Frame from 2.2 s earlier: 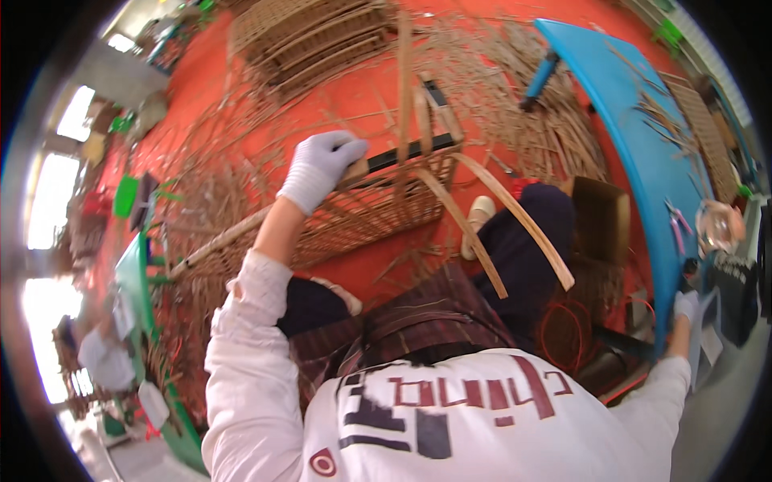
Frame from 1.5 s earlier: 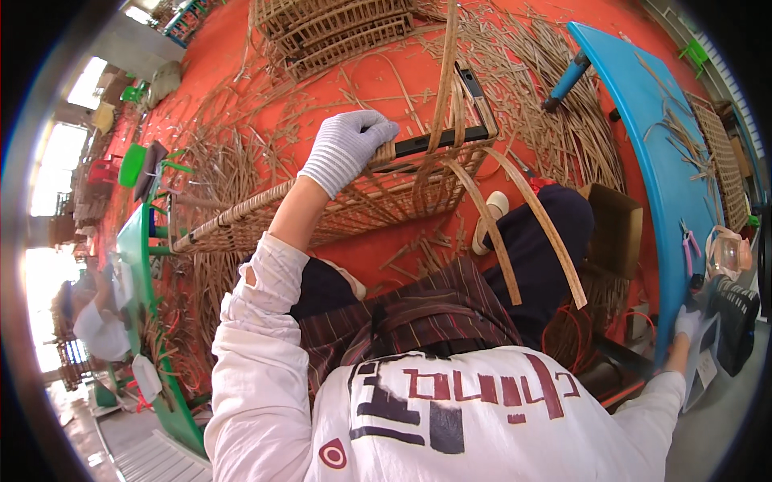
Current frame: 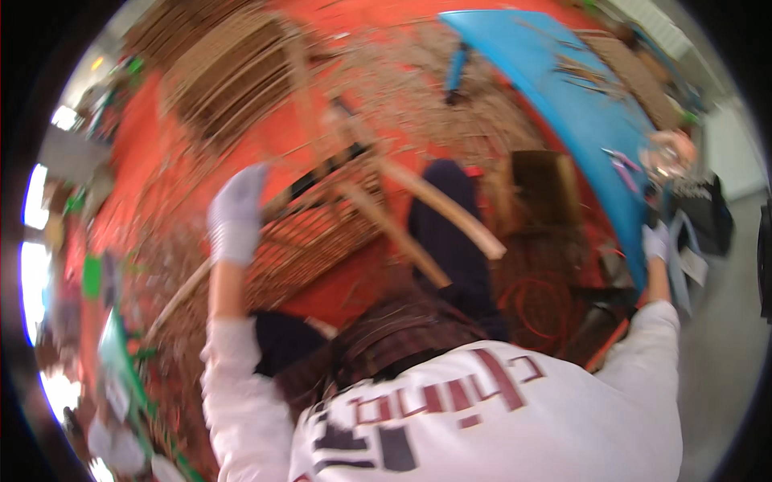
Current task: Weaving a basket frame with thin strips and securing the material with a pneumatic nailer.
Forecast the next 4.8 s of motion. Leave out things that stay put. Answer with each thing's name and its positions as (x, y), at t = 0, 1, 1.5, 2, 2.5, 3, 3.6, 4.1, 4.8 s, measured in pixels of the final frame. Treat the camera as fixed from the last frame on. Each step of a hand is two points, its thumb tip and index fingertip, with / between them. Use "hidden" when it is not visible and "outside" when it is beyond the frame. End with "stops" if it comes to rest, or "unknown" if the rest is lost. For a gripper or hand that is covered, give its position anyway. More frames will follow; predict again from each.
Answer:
grey pneumatic nailer: (655, 207) (551, 152) (586, 176) (502, 173) (499, 195) (493, 195) (493, 185) (491, 195) (470, 184)
left hand: (255, 175)/(261, 170) (438, 248)/(439, 229) (471, 250)/(478, 236) (475, 166)/(499, 190) (536, 205)/(519, 208) (523, 211)/(513, 230) (518, 199)/(516, 211) (523, 218)/(516, 210) (506, 198)/(496, 193)
right hand: (644, 226)/(656, 221) (556, 221)/(549, 228) (612, 220)/(570, 164) (535, 210)/(517, 225) (489, 299)/(480, 298) (481, 292)/(479, 281) (477, 294)/(477, 277) (471, 293)/(472, 281) (477, 284)/(476, 265)

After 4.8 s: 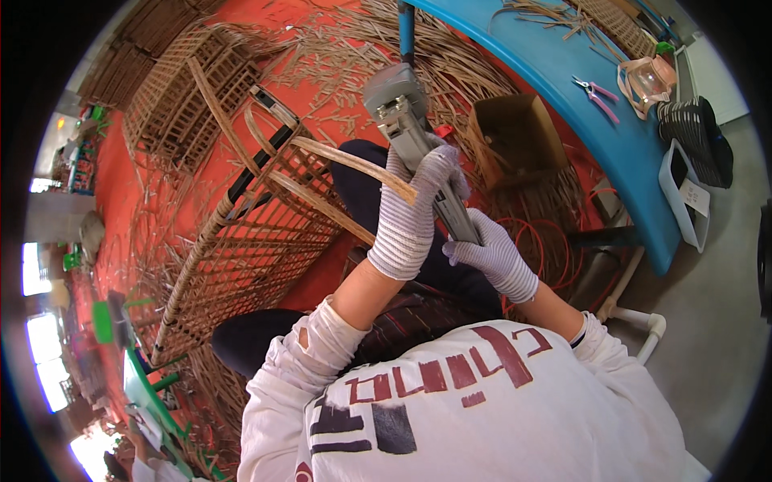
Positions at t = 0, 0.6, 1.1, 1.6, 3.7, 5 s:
grey pneumatic nailer: (413, 140) (419, 169) (449, 187) (435, 201) (451, 219) (454, 211)
left hand: (447, 146)/(439, 142) (442, 164)/(434, 133) (460, 173)/(454, 147) (431, 178)/(421, 160) (441, 182)/(449, 184) (476, 216)/(457, 178)
right hand: (445, 247)/(446, 226) (445, 280)/(434, 252) (468, 283)/(452, 257) (675, 198)/(677, 193) (694, 154)/(691, 138) (441, 135)/(454, 125)

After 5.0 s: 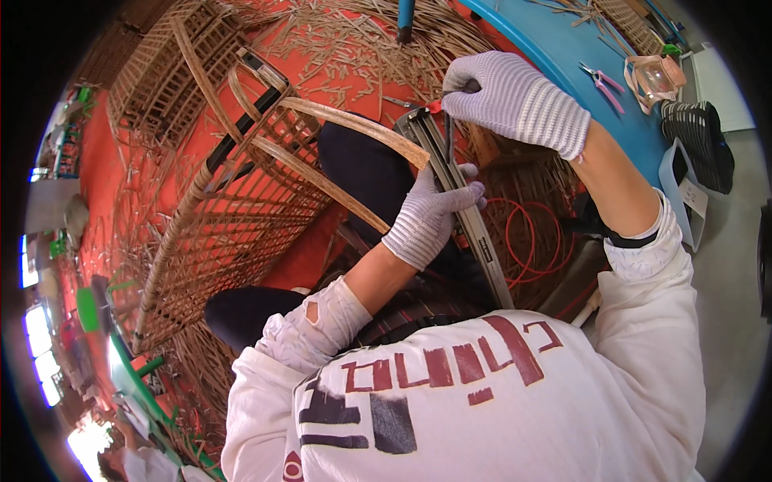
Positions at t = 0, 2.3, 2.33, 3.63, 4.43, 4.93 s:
grey pneumatic nailer: (452, 187) (479, 211) (480, 210) (474, 195) (449, 203) (436, 190)
left hand: (476, 193)/(456, 153) (484, 176)/(486, 178) (485, 181)/(488, 181) (464, 155)/(482, 168) (429, 142)/(429, 130) (410, 124)/(413, 124)
right hand: (444, 105)/(458, 96) (520, 179)/(518, 184) (518, 177)/(516, 179) (447, 140)/(441, 121) (435, 135)/(430, 126) (492, 215)/(487, 209)

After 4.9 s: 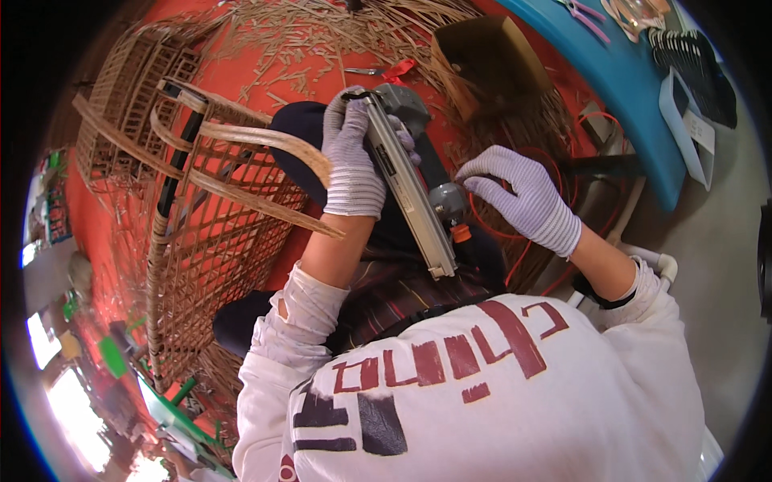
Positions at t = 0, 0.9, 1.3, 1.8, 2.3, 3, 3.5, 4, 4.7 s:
grey pneumatic nailer: (404, 163) (391, 155) (387, 160) (388, 165) (391, 172) (385, 163) (411, 178) (467, 125) (643, 50)
left hand: (355, 96)/(361, 94) (321, 86)/(350, 91) (315, 87)/(335, 91) (323, 86)/(344, 88) (338, 97)/(347, 90) (343, 92)/(347, 86) (409, 136)/(408, 142) (463, 135)/(481, 119) (361, 192)/(369, 180)
right hand: (474, 178)/(468, 172) (438, 232)/(411, 186) (434, 235)/(406, 193) (441, 236)/(408, 198) (435, 241)/(405, 201) (437, 236)/(409, 200) (462, 240)/(435, 193) (505, 147)/(472, 162) (641, 89)/(660, 91)

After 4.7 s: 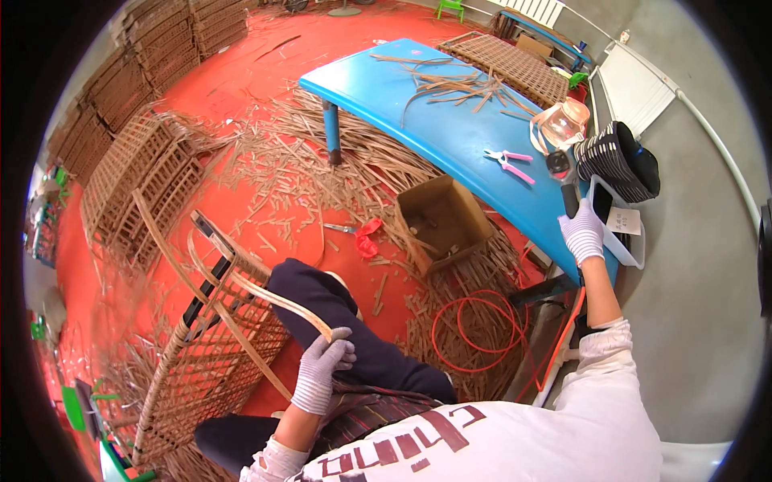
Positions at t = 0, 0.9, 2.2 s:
grey pneumatic nailer: (563, 178) (498, 147) (400, 229)
partly woven basket frame: (207, 355) (207, 355) (198, 379)
left hand: (341, 340)/(347, 332) (333, 353)/(332, 339) (202, 329)/(189, 321)
right hand: (563, 217)/(580, 210) (509, 167)/(519, 144) (219, 328)/(207, 299)

